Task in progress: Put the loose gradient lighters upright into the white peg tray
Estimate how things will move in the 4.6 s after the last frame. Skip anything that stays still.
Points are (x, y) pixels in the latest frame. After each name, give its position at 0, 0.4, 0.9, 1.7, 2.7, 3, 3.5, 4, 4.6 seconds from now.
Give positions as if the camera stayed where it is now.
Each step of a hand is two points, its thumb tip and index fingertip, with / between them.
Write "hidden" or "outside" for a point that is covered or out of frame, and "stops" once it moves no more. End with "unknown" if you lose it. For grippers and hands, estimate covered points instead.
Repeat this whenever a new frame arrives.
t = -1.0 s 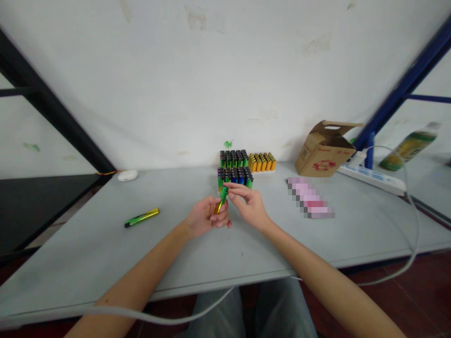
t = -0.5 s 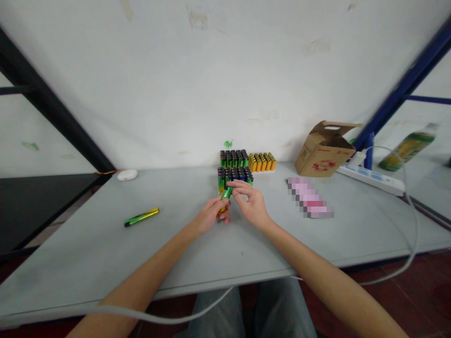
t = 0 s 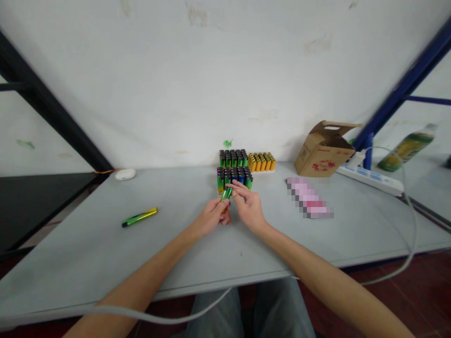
left hand: (232, 199)/(227, 209) (232, 200)/(227, 210) (231, 199)/(225, 209) (224, 188)/(227, 194) (225, 191)/(222, 192) (226, 191)/(223, 192) (226, 190)/(223, 191) (227, 191)/(225, 195) (232, 196)/(234, 204)
right hand: (233, 191)/(224, 195) (233, 191)/(224, 194) (231, 191)/(225, 195) (229, 191)/(233, 197) (226, 195)/(230, 198) (224, 196)/(228, 200) (225, 196)/(229, 200) (225, 197)/(228, 201) (231, 190)/(228, 193)

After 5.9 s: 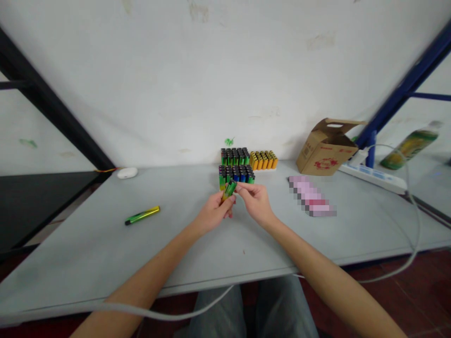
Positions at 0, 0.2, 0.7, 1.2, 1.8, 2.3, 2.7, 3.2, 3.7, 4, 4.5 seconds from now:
green-yellow gradient lighter: (228, 192) (229, 192) (229, 193) (225, 196) (228, 196) (228, 195) (223, 190) (207, 190) stops
left hand: (239, 196)/(233, 203) (239, 197)/(233, 204) (239, 196)/(232, 206) (229, 196)/(225, 208) (233, 198)/(228, 210) (233, 198)/(228, 209) (226, 190)/(231, 190) (211, 182)/(218, 187) (206, 178)/(207, 198) (208, 181)/(209, 198) (209, 182)/(210, 199)
right hand: (236, 187)/(235, 199) (237, 188)/(238, 201) (236, 189)/(239, 202) (234, 189)/(228, 190) (236, 190)/(232, 199) (237, 189)/(237, 203) (242, 183)/(235, 192) (237, 189)/(233, 196) (231, 200)/(228, 205) (229, 204)/(229, 211) (229, 204)/(230, 212)

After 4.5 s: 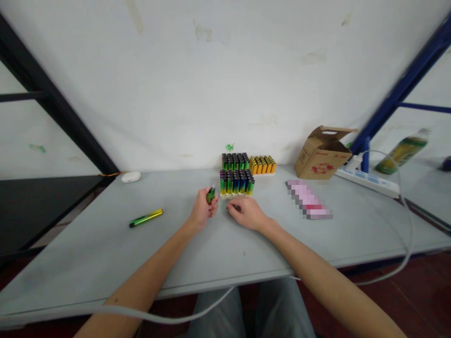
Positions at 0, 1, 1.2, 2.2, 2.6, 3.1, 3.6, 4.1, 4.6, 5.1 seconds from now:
green-yellow gradient lighter: (211, 195) (221, 193) (228, 195) (248, 182) (249, 186) stops
green-yellow gradient lighter: (146, 218) (146, 218) (146, 218) (146, 218) (146, 218) (146, 218) (146, 218) (146, 218) (200, 191) (204, 192)
left hand: (211, 186)/(212, 203) (225, 191)/(224, 193) (231, 195)/(229, 193) (221, 187)/(225, 196) (222, 188)/(227, 198) (223, 189)/(225, 198) (220, 191)/(224, 197) (198, 197)/(188, 196) (219, 203)/(219, 194) (203, 197)/(203, 194)
right hand: (230, 207)/(231, 215) (233, 198)/(228, 198) (235, 193)/(234, 183) (252, 181)/(250, 176) (250, 184)/(247, 179) (249, 183)/(247, 179) (250, 185)/(248, 181) (251, 185)/(247, 179) (249, 187)/(247, 174) (246, 190)/(248, 173)

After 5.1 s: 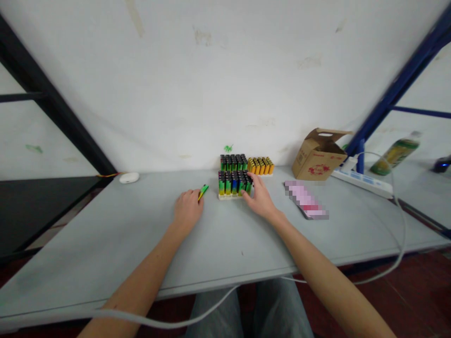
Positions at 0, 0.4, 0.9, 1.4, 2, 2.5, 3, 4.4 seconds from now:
green-yellow gradient lighter: (202, 192) (200, 191) (207, 184) (241, 192) (241, 191) (239, 191) (234, 195) (227, 193)
left hand: (201, 198)/(201, 194) (195, 194)/(198, 189) (221, 193)/(219, 197) (236, 208)/(234, 217) (223, 195)/(224, 202) (223, 195)/(224, 203) (235, 204)/(236, 210) (234, 208)/(232, 205)
right hand: (244, 191)/(246, 173) (244, 189)/(245, 176) (231, 199)/(226, 194) (240, 183)/(234, 195) (244, 180)/(231, 184) (241, 183)/(232, 185) (233, 191)/(229, 190) (238, 187)/(232, 190)

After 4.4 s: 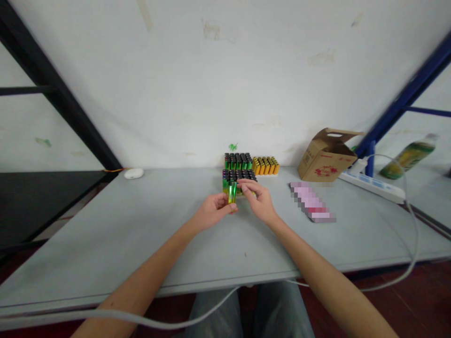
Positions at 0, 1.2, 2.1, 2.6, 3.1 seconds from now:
green-yellow gradient lighter: (233, 192) (214, 195) stops
left hand: (238, 208)/(236, 205) (211, 181)/(222, 191) (216, 183)/(218, 205) (214, 189)/(216, 205) (212, 189)/(216, 203)
right hand: (243, 187)/(236, 189) (245, 200)/(250, 186) unknown

